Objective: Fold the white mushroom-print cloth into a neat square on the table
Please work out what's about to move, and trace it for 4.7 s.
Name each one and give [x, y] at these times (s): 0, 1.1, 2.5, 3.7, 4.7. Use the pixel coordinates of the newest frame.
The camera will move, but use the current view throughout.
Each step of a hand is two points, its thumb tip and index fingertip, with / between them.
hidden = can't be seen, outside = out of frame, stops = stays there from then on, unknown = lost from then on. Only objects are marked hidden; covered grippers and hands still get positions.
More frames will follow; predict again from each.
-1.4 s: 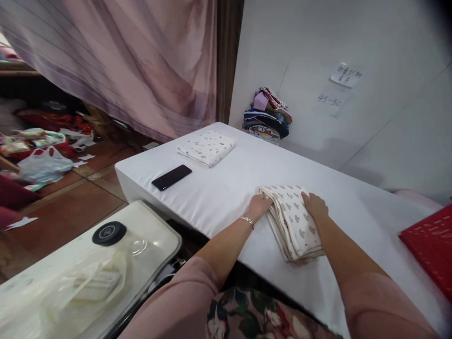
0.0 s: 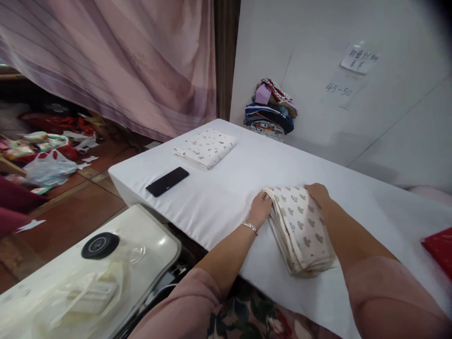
white mushroom-print cloth: [299, 227] [300, 227] [310, 225] [302, 223] [300, 225]
left hand: [270, 200]/[271, 197] [267, 195]/[267, 198] [284, 222]/[280, 220] [290, 239]/[290, 240] [286, 250]/[286, 249]

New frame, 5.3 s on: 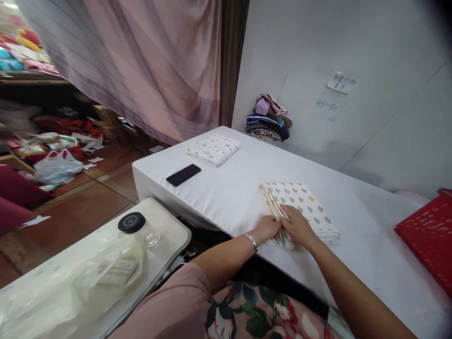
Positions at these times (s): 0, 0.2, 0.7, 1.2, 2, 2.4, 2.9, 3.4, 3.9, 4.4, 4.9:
left hand: [280, 225]/[282, 229] [282, 225]/[282, 230] [277, 213]/[277, 216] [267, 190]/[266, 189] [265, 188]/[264, 185] [270, 186]/[272, 182] [279, 196]/[281, 192] [279, 197]/[281, 192] [270, 186]/[270, 184] [272, 207]/[272, 201] [276, 208]/[280, 206]
right hand: [283, 217]/[278, 206] [290, 215]/[283, 203] [283, 219]/[278, 210] [281, 220]/[278, 214] [274, 223]/[272, 209] [270, 229]/[269, 209] [279, 234]/[279, 214] [305, 220]/[307, 211] [321, 222]/[327, 218] [329, 211]/[337, 206] [315, 242]/[310, 234]

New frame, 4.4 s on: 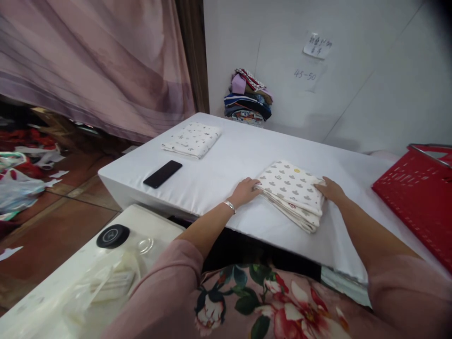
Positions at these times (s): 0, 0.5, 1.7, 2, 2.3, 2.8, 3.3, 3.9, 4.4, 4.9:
white mushroom-print cloth: [292, 191] [294, 191] [293, 190] [292, 190] [285, 179] stops
left hand: [261, 191]/[261, 185] [266, 192]/[269, 188] [271, 193]/[273, 192] [264, 179]/[262, 176] [260, 182]/[254, 175] [272, 192]/[273, 189] [270, 191]/[271, 191] [267, 194]/[271, 189] [272, 195]/[275, 190] [275, 192]/[276, 194]
right hand: [315, 184]/[322, 178] [305, 216]/[300, 210] [305, 221]/[301, 215] [314, 206]/[321, 198] [309, 189]/[313, 180] [306, 201]/[301, 197] [309, 203]/[303, 201] [304, 203]/[298, 199] [301, 203]/[295, 198] [301, 200]/[296, 199]

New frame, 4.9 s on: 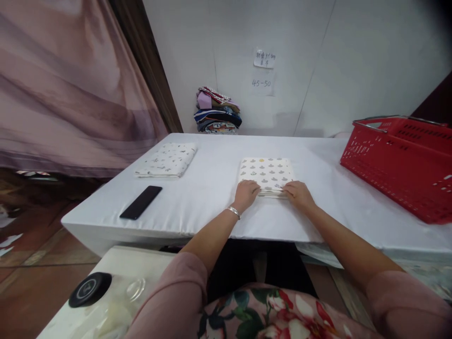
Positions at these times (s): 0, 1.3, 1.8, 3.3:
left hand: [260, 189]/[261, 191] [245, 194]/[244, 188] [241, 194]/[244, 189] [257, 188]/[258, 183]
right hand: [284, 190]/[280, 191] [285, 195]/[279, 190] [284, 196]/[279, 190] [273, 172]/[276, 167]

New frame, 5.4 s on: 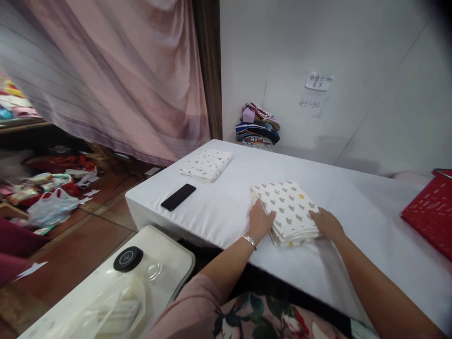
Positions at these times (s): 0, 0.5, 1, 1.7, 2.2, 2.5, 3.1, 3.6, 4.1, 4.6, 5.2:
white mushroom-print cloth: [287, 210] [295, 214] [294, 211] [295, 211] [294, 211] [294, 211] [295, 210] [291, 214] [294, 214] [294, 214] [303, 211]
left hand: [273, 213]/[262, 198] [272, 209]/[265, 196] [267, 220]/[262, 216] [263, 212]/[266, 212] [264, 212]/[268, 213] [267, 216]/[267, 213] [279, 209]/[276, 198] [279, 218]/[273, 204] [279, 218]/[272, 204] [278, 218]/[272, 204] [278, 210]/[276, 200]
right hand: [311, 211]/[315, 209] [318, 230]/[326, 219] [278, 222]/[276, 211] [268, 209]/[271, 213] [267, 210]/[265, 212] [272, 212]/[267, 210] [270, 213]/[266, 202] [288, 200]/[288, 193] [304, 202]/[308, 193] [309, 206]/[312, 205] [327, 213]/[337, 206]

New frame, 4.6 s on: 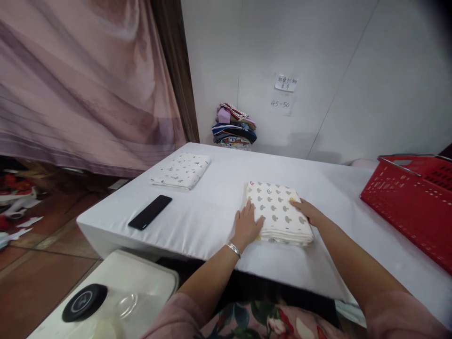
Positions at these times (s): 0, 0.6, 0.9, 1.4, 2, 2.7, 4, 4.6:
white mushroom-print cloth: [276, 212] [284, 207] stops
left hand: [262, 218]/[254, 205] [261, 210]/[258, 200] [259, 210]/[257, 201] [270, 219]/[273, 215] [271, 217]/[273, 221] [271, 220]/[270, 224] [282, 230]/[283, 219] [275, 213]/[272, 203]
right hand: [288, 202]/[291, 199] [304, 206]/[312, 197] [285, 226]/[282, 215] [290, 228]/[286, 222] [288, 224]/[285, 224] [289, 227]/[285, 227] [287, 214]/[282, 206] [280, 212]/[280, 205]

